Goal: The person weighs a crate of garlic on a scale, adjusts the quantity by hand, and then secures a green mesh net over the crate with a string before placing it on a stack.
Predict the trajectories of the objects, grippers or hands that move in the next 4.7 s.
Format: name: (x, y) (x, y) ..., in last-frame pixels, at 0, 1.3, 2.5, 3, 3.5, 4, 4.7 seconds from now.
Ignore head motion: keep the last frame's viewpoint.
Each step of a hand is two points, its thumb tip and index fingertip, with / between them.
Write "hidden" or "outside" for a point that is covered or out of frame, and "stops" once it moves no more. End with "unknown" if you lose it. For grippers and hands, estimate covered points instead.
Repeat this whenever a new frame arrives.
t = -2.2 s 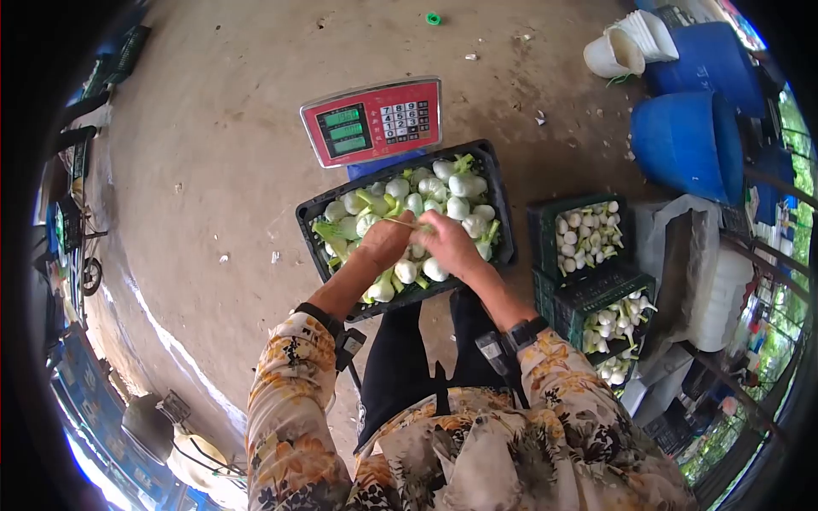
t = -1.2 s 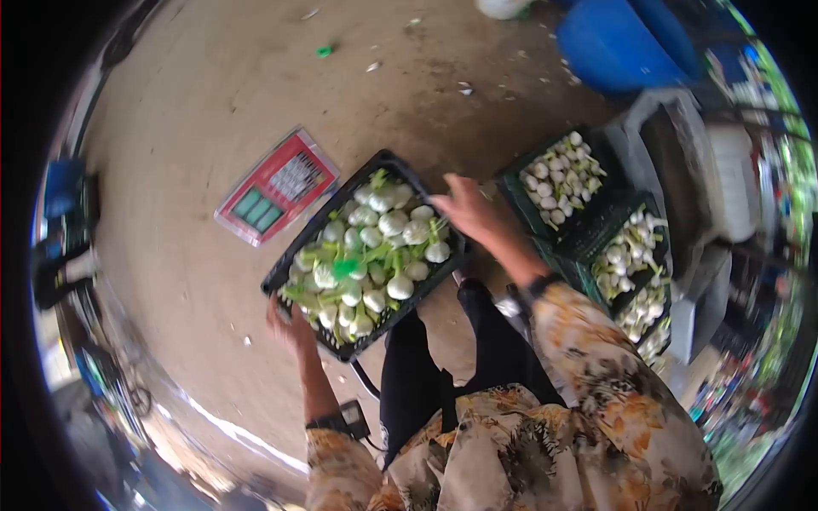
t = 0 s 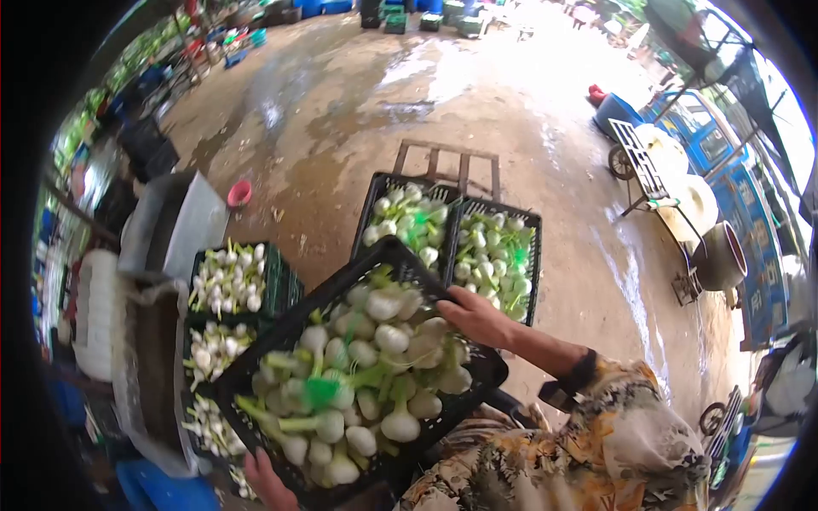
black crate of garlic: (362, 381) (448, 162) (377, 196) hidden hidden hidden hidden
black crate of garlic: (243, 483) (243, 483) (243, 483) (243, 483) (243, 483) (267, 485) outside
green mesh net with drawstring: (322, 390) (449, 149) (380, 186) hidden hidden hidden hidden
green mesh net with drawstring: hidden hidden hidden hidden hidden (302, 497) outside
left hand: (256, 450)/(259, 449) (397, 140)/(392, 144) (361, 501)/(367, 499) outside outside (297, 495)/(299, 490) outside
right hand: (440, 305)/(443, 306) (507, 163)/(507, 172) (347, 124)/(345, 118) (234, 455)/(234, 448) (227, 488)/(226, 484) (232, 479)/(223, 468) outside

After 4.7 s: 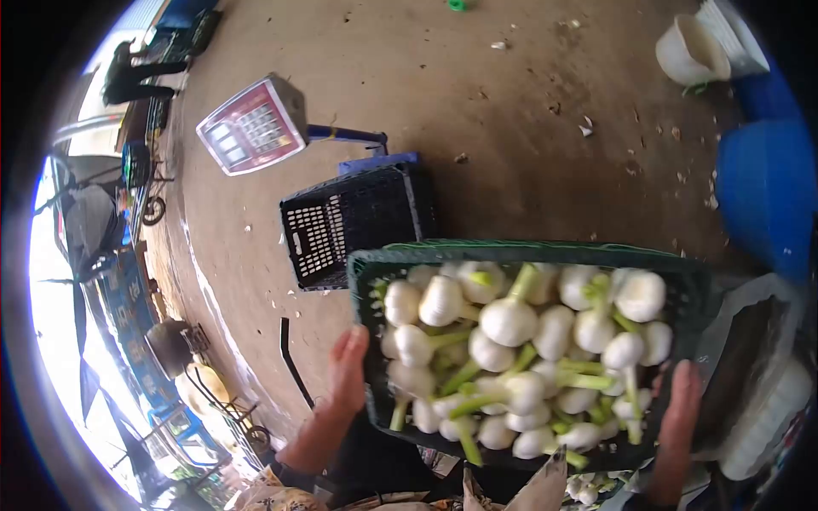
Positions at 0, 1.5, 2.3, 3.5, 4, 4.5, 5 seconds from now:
black crate of garlic: (524, 355) (278, 254) (285, 250) (298, 246) stops
green mesh net with drawstring: (524, 249) (294, 316) (297, 320) (265, 323) (308, 329) (287, 347) (316, 323)
left hand: (358, 328)/(375, 327) (250, 391)/(257, 393) (263, 295)/(275, 289) (212, 284)/(218, 288) (243, 306)/(247, 312) (213, 299)/(216, 311) (227, 207)/(244, 218)
right hand: (687, 363)/(669, 366) (420, 415)/(425, 411) (394, 272)/(396, 269) (260, 228)/(266, 227) (279, 305)/(280, 302) (302, 371)/(307, 367) (376, 132)/(384, 157)

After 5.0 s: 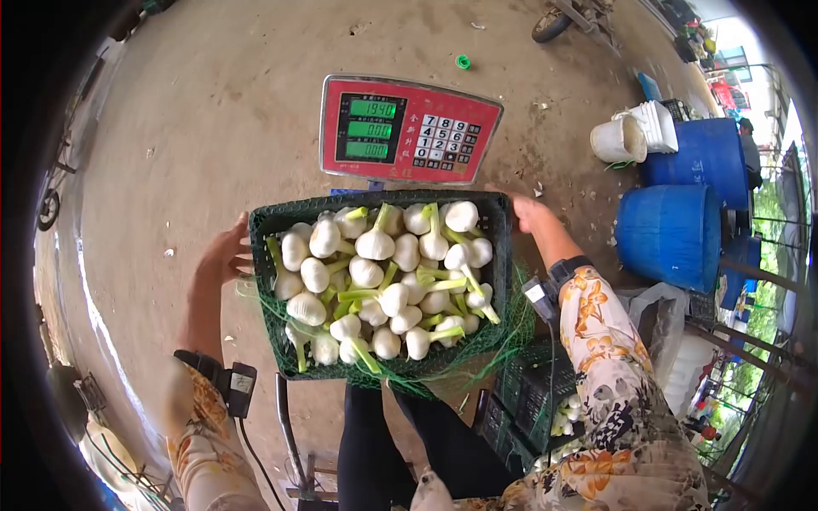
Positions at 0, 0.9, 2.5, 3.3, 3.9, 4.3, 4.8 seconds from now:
green mesh net with drawstring: (415, 364) (414, 340) (394, 375) (358, 375) outside hidden (445, 437)
left hand: (244, 215)/(254, 235) (298, 275)/(290, 274) (399, 380)/(384, 363) (227, 301)/(227, 290) unknown
right hand: (490, 184)/(480, 205) (469, 271)/(472, 270) (419, 406)/(423, 403) (438, 418)/(444, 416) unknown

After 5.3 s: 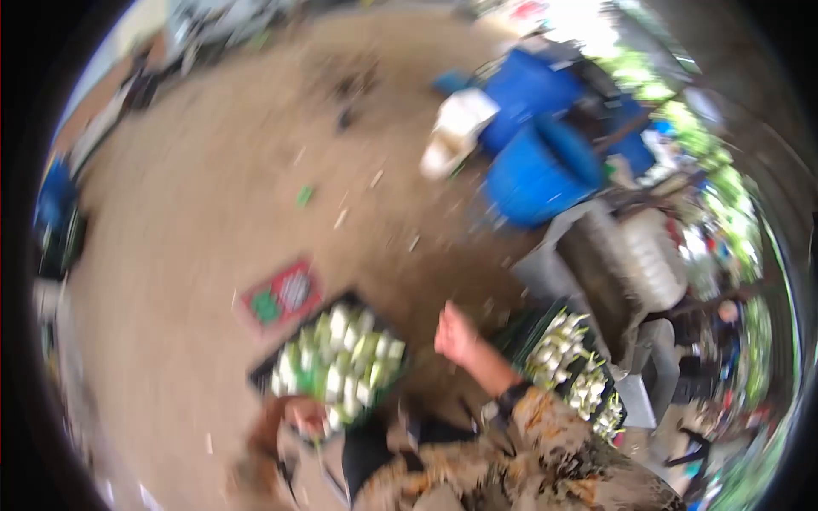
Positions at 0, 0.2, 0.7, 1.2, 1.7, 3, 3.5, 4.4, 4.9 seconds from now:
black crate of garlic: (335, 365) (335, 365) (335, 365) (335, 365) (335, 365) (338, 374) (467, 499) outside outside
green mesh net with drawstring: (307, 377) (287, 367) (294, 371) (310, 364) (311, 360) (319, 372) (485, 494) outside outside
left hand: (320, 417)/(318, 416) (270, 360)/(268, 359) (337, 419)/(318, 367) (322, 373)/(316, 369) (319, 374)/(319, 371) (282, 404)/(281, 413) (428, 458)/(399, 440) outside outside
right hand: (449, 301)/(449, 320) (404, 314)/(405, 337) (353, 321)/(354, 342) (359, 332)/(360, 347) (312, 357)/(318, 355) (380, 331)/(388, 334) outside outside outside

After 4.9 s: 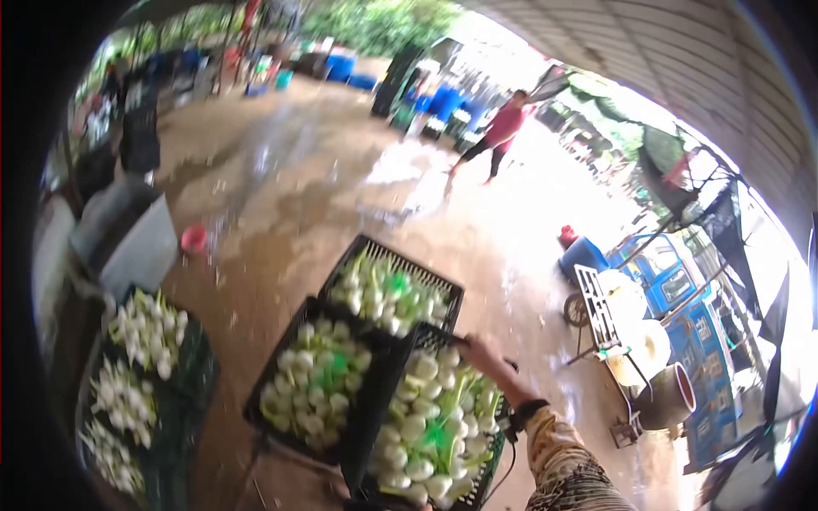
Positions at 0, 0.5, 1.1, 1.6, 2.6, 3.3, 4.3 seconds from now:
left hand: (433, 506)/(418, 508) outside unknown
right hand: (459, 349)/(465, 343) (491, 398)/(487, 386) (177, 486)/(182, 477) (141, 479)/(159, 487) (116, 477)/(123, 475) unknown

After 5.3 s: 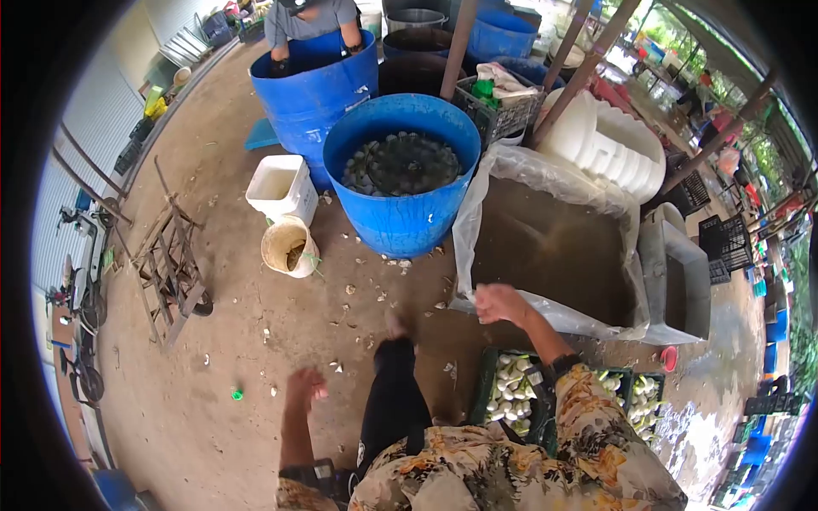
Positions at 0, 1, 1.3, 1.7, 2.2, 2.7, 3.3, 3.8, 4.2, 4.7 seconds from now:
handful of garlic bulbs: hidden (411, 247) (408, 235) (395, 205) (346, 197) outside outside stops
left hand: (313, 366)/(318, 370) (392, 207)/(396, 218) (387, 188)/(394, 199) (362, 164)/(373, 171) (290, 203)/(308, 205) outside outside outside outside outside
right hand: (483, 287)/(477, 298) (410, 202)/(411, 213) (401, 192)/(402, 202) (381, 159)/(383, 168) (302, 180)/(305, 188) outside outside (299, 436)/(303, 433) (347, 485)/(349, 477) (391, 407)/(397, 401)

